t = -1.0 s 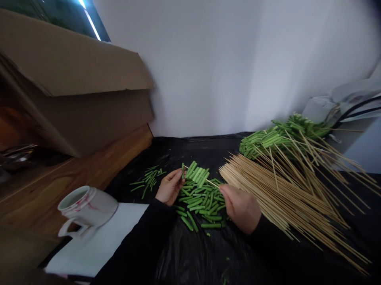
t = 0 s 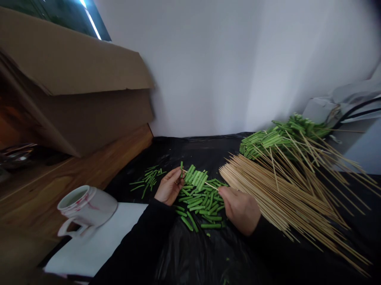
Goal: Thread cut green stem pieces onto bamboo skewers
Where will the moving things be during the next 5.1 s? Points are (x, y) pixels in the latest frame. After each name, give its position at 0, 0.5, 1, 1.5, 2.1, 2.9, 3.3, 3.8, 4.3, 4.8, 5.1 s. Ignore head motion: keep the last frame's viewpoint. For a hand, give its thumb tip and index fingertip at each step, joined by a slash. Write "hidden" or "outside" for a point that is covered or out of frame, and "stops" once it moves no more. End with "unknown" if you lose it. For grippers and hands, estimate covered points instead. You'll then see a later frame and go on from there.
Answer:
left hand: (183, 171)/(182, 168) (183, 171)/(181, 168) (182, 171)/(180, 169) (183, 172)/(182, 170) (183, 173)/(182, 171) (183, 174)/(182, 173) (184, 174)/(183, 173) (187, 175)/(186, 173) (189, 176)/(187, 173) (191, 177)/(188, 176) (192, 177)/(190, 170)
right hand: (224, 194)/(217, 194) (225, 195)/(218, 194) (225, 195)/(219, 196) (225, 195)/(220, 198) (224, 196)/(220, 201) (224, 197)/(218, 201) (224, 197)/(218, 200) (224, 198)/(218, 200) (224, 194)/(220, 199) (222, 194)/(218, 196) (224, 191)/(220, 193)

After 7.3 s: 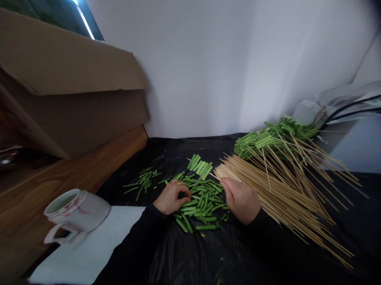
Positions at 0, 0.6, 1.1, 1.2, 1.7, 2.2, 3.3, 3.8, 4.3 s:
bamboo skewer with green stem pieces: (204, 169) (203, 170) (201, 173) (199, 175) (194, 181) stops
short green stem piece: (192, 162) (191, 163) (188, 165) (187, 168) (182, 175) stops
left hand: (191, 200)/(190, 200) (192, 202)/(191, 201) (179, 175)/(179, 172) (177, 173)/(176, 170) (175, 173)/(176, 169) (176, 173)/(175, 170) (177, 174)/(176, 172) (178, 175)/(177, 173) (179, 176)/(179, 174)
right hand: (225, 184)/(220, 183) (224, 184)/(220, 183) (223, 187)/(217, 185) (222, 188)/(216, 187) (219, 194)/(212, 193) stops

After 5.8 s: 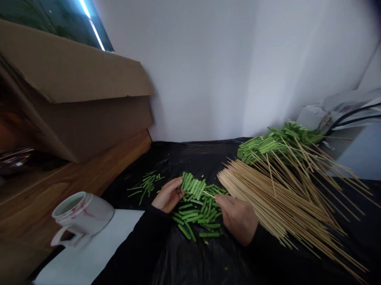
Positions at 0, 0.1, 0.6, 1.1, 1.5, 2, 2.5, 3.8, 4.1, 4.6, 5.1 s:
bamboo skewer with green stem pieces: (197, 188) (197, 188) (187, 178) (265, 120) (284, 137) hidden hidden hidden hidden hidden hidden
short green stem piece: (185, 180) (185, 180) (174, 172) (253, 108) hidden hidden hidden hidden hidden hidden hidden
short green stem piece: (183, 179) (183, 178) (171, 171) (251, 106) hidden hidden hidden hidden hidden hidden hidden
bamboo skewer: hidden hidden hidden hidden hidden hidden hidden (236, 176) (226, 174) (215, 182) (214, 184)
left hand: (183, 181)/(182, 179) (183, 181)/(182, 178) (175, 176)/(172, 173) (176, 175)/(178, 171) (177, 176)/(180, 174) (172, 143)/(177, 141) (190, 152)/(193, 148) (189, 181)/(191, 182) (193, 185)/(194, 186) (200, 193)/(202, 189) (196, 193)/(195, 194)
right hand: (222, 203)/(215, 203) (223, 202)/(215, 202) (229, 195)/(221, 192) (288, 161)/(286, 162) (295, 158)/(302, 165) (151, 260)/(167, 248) outside (242, 184)/(241, 187) (236, 184)/(231, 182) (231, 190)/(224, 184) (230, 191)/(223, 185)

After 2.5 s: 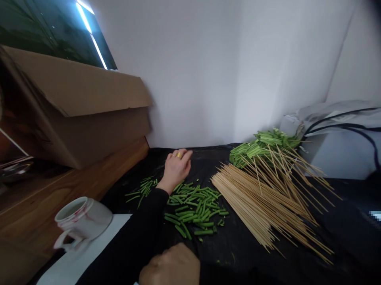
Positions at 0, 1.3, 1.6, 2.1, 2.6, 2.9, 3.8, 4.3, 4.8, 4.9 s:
bamboo skewer: hidden (227, 178) (218, 176) (209, 183) (208, 185) (211, 182) (200, 198) (206, 189) stops
pale green stem piece: hidden hidden hidden hidden hidden (191, 188) (196, 189) (187, 179) stops
left hand: (186, 157)/(189, 154) (185, 184)/(187, 185) (189, 188)/(190, 189) (195, 194)/(198, 191) (191, 195)/(191, 196) (194, 189)/(195, 189) (197, 191)/(198, 190) (187, 181)/(190, 178) stops
right hand: outside (233, 184)/(232, 188) (227, 184)/(223, 183) (222, 190)/(216, 185) (222, 191)/(215, 186) (221, 189)/(216, 184) (209, 199)/(209, 198) (219, 196)/(211, 190) stops

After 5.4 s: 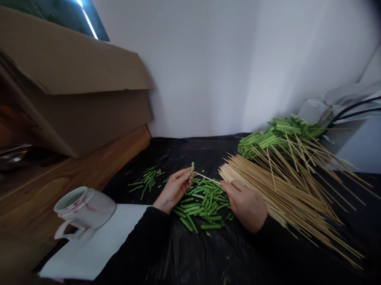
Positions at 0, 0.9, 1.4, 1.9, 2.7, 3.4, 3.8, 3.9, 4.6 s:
bamboo skewer: (214, 181) (215, 185) (215, 186) (215, 188) (214, 190) (213, 191) (215, 191) (215, 191) (210, 188)
pale green stem piece: (192, 170) (197, 174) (197, 174) (198, 175) (199, 175) (199, 176) (200, 176) (200, 176) (207, 183)
left hand: (192, 173)/(193, 169) (197, 176)/(196, 174) (198, 177)/(199, 176) (197, 178)/(199, 176) (199, 178)/(200, 177) (199, 178)/(201, 179) (200, 179)/(202, 179) (200, 178)/(202, 179) (208, 186)/(208, 188)
right hand: (229, 190)/(219, 183) (228, 193)/(218, 187) (227, 194)/(218, 187) (227, 195)/(218, 193) (220, 193)/(219, 202) (217, 196)/(216, 203) (219, 195)/(217, 202) (219, 195)/(217, 202) (216, 192)/(212, 199)

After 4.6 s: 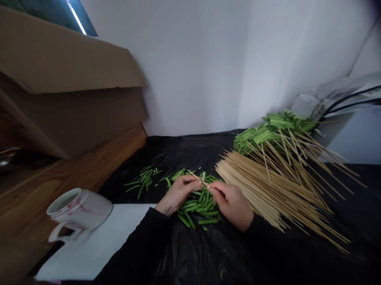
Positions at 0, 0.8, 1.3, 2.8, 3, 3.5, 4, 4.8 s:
bamboo skewer: (205, 184) (210, 176) (212, 176) (210, 178) (210, 179) stops
pale green stem piece: (202, 180) (212, 177) (214, 178) (213, 180) stops
left hand: (203, 183)/(203, 185) (198, 179)/(198, 178) (208, 194)/(200, 196) (190, 173)/(189, 170) (189, 172)/(188, 169) (189, 172)/(190, 169) stops
right hand: (211, 188)/(208, 195) (220, 183)/(214, 186) (224, 183)/(218, 181) (224, 186)/(216, 183) (224, 187)/(216, 183) (222, 188)/(214, 185) stops

